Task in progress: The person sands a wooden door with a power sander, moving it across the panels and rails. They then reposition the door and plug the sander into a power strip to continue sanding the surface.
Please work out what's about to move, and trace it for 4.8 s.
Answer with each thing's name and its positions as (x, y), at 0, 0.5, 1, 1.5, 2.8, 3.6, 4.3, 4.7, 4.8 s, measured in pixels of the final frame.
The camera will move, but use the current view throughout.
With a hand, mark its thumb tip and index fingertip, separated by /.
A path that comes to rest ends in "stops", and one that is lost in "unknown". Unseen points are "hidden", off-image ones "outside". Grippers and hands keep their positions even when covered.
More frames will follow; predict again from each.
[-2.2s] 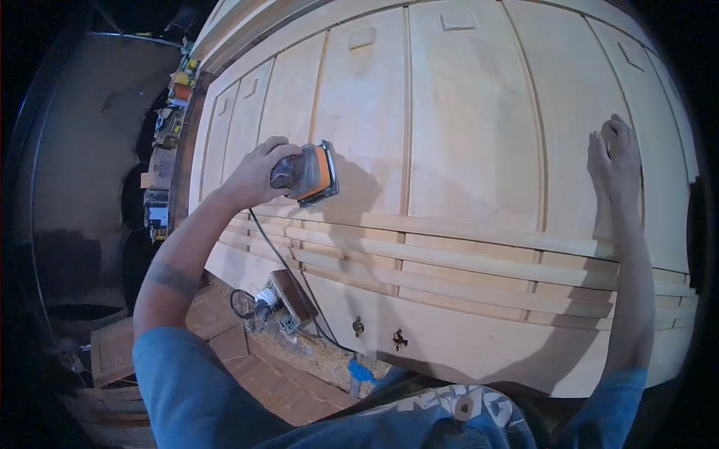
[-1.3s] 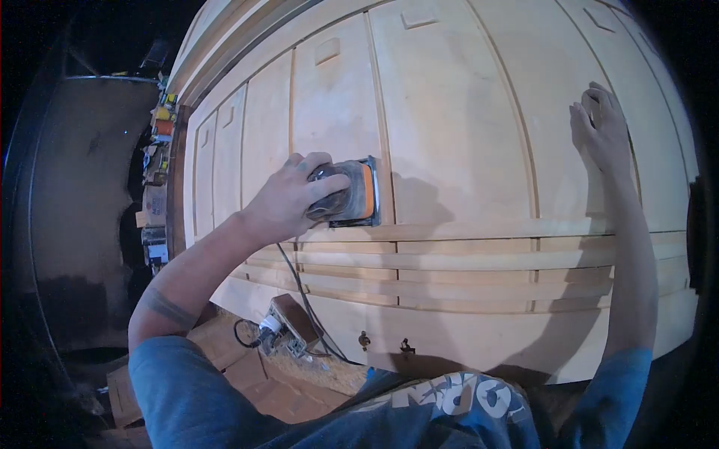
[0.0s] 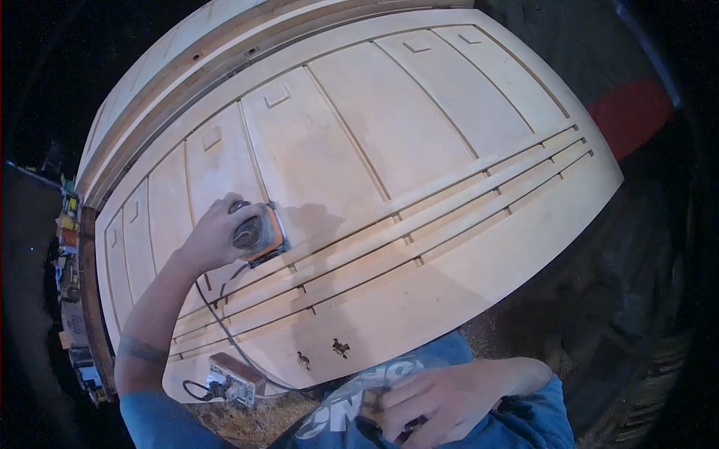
orange and grey power sander: (258, 232) (336, 196) (328, 197) (319, 204) (349, 192) (342, 163) (278, 171) stops
left hand: (249, 251)/(260, 212) (324, 199)/(348, 160) (316, 212)/(340, 168) (309, 219)/(330, 176) (337, 199)/(358, 158) (339, 166)/(341, 122) (283, 165)/(261, 128) (283, 164)/(256, 130) (282, 164)/(254, 126)
right hand: outside (537, 430)/(500, 447) (587, 358)/(570, 378) (542, 408)/(528, 408) (490, 259)/(498, 249) (494, 258)/(502, 249) (489, 261)/(498, 250) (488, 265)/(494, 256) (489, 267)/(493, 258)

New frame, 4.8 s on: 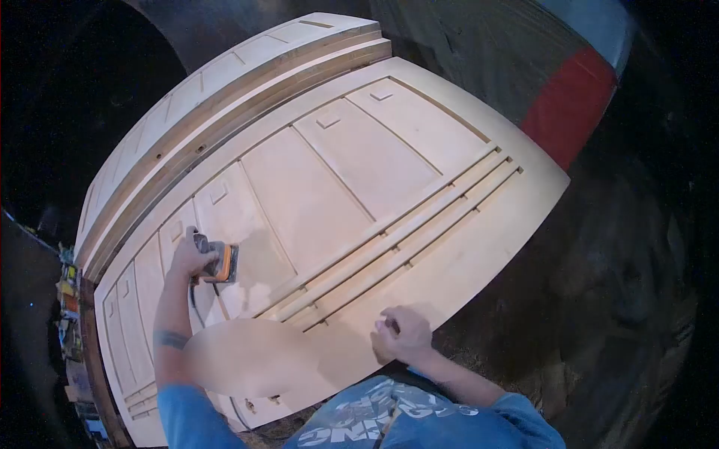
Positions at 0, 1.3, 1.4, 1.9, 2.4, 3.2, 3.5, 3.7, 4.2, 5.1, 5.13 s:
orange and grey power sander: (216, 260) (215, 283) (215, 283) (215, 283) (215, 283) (215, 283) (215, 283) (215, 283) (215, 283) (219, 281) (224, 277)
power strip on wooden block: hidden (202, 427) (203, 426) (213, 437) (329, 402) (449, 231) (450, 233) (452, 225) (446, 246) stops
left hand: (214, 256)/(193, 228) outside outside outside outside outside outside outside outside (188, 314)/(168, 287) (194, 308)/(177, 279)
right hand: (379, 323)/(385, 314) (222, 448)/(193, 416) outside/(191, 418) outside/(194, 434) (364, 445)/(339, 386) (465, 251)/(471, 205) (466, 255)/(469, 209) (484, 242)/(505, 210) (366, 407)/(372, 392) (287, 367)/(286, 353) (286, 367)/(286, 353)

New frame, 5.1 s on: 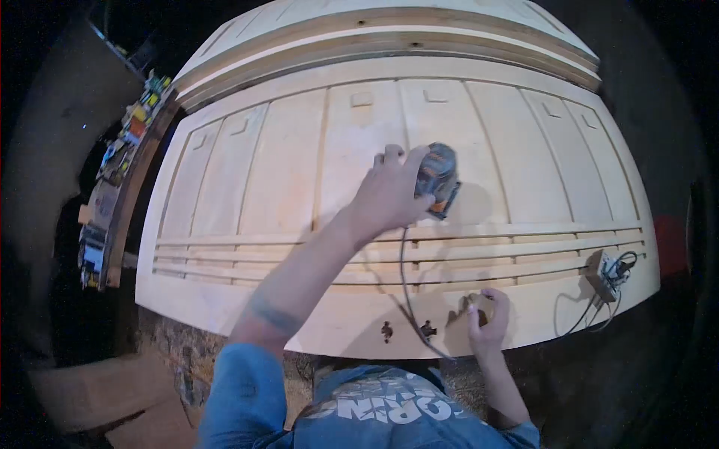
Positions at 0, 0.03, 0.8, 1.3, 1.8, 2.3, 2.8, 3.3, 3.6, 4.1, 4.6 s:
orange and grey power sander: (436, 180) (438, 179) (382, 169) (405, 178) (396, 168) (383, 128) (390, 142) (387, 117) (396, 113) (388, 95) (386, 89)
left hand: (425, 196)/(419, 150) (432, 194)/(428, 149) (394, 166)/(386, 126) (419, 165)/(412, 137) (416, 152)/(408, 127) (398, 106)/(391, 94) (405, 120)/(401, 103) (402, 94)/(395, 79) (405, 90)/(401, 79) (399, 76)/(395, 64) (395, 72)/(392, 59)
right hand: (473, 307)/(486, 292) (474, 307)/(487, 292) (474, 303)/(492, 289) (487, 290)/(502, 272) (525, 199)/(540, 190) stops

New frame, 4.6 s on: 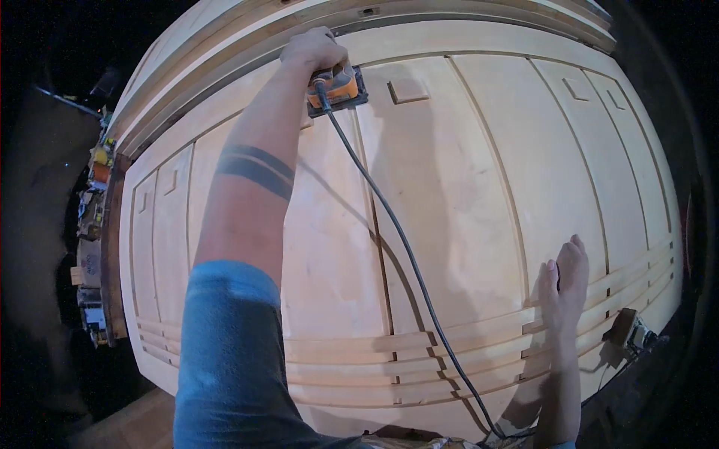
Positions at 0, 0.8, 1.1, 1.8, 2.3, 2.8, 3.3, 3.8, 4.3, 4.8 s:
orange and grey power sander: (336, 85) (354, 173) (334, 202) (346, 179) (344, 191) (341, 168) (340, 172) (336, 242) (337, 149) (339, 149)
left hand: (338, 64)/(331, 42) (356, 151)/(342, 122) (329, 187)/(315, 148) (343, 156)/(330, 128) (341, 174)/(325, 139) (341, 154)/(325, 119) (341, 156)/(323, 124) (331, 234)/(314, 191) (339, 129)/(321, 101) (341, 130)/(325, 102)
right hand: (556, 264)/(571, 244) (555, 248)/(574, 232) (538, 220)/(563, 201) stops

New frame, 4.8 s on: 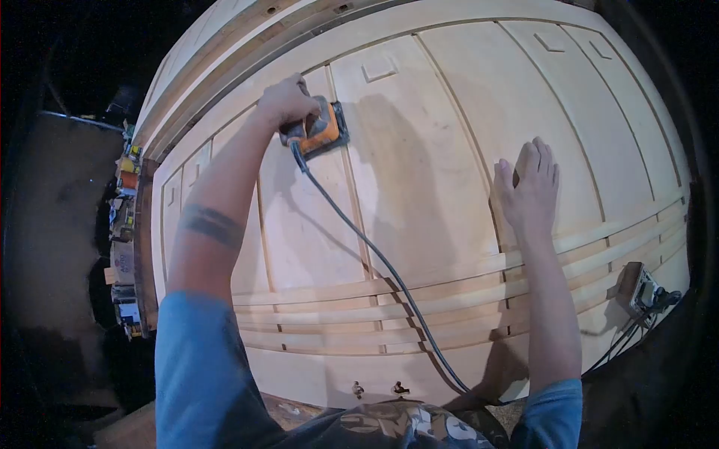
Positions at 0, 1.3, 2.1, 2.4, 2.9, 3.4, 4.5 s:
orange and grey power sander: (318, 126) (334, 198) (298, 191) (290, 139) (296, 161) (285, 211) (231, 259)
left hand: (315, 110)/(304, 91) (328, 189)/(313, 159) (291, 183)/(277, 157) (286, 127)/(275, 109) (290, 151)/(281, 126) (280, 204)/(262, 164) (229, 254)/(200, 227)

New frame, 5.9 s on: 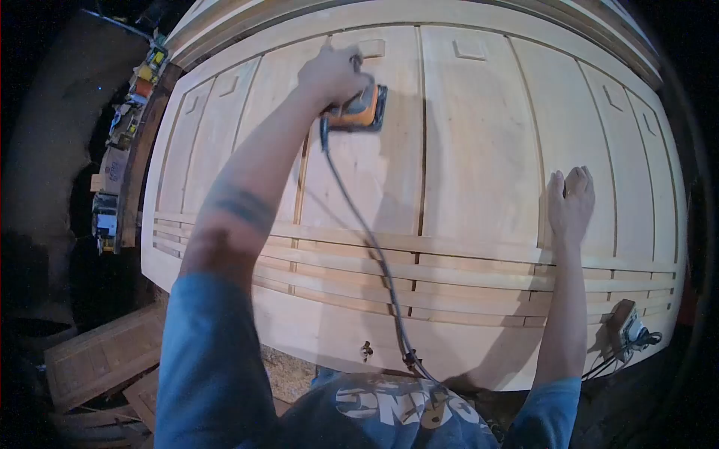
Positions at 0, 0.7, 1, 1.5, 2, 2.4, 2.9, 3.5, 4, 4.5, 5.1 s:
orange and grey power sander: (357, 106) (366, 95) (370, 173) (347, 104) (364, 84) (376, 143) (423, 62) (412, 32) (414, 50) (412, 41) (417, 173)
left hand: (364, 81)/(355, 61) (368, 71)/(359, 53) (361, 164)/(359, 133) (347, 87)/(340, 67) (367, 61)/(356, 44) (372, 129)/(370, 101) (431, 42)/(428, 23) (420, 12)/(414, 0) (424, 29)/(411, 17) (423, 18)/(413, 7) (423, 151)/(411, 120)

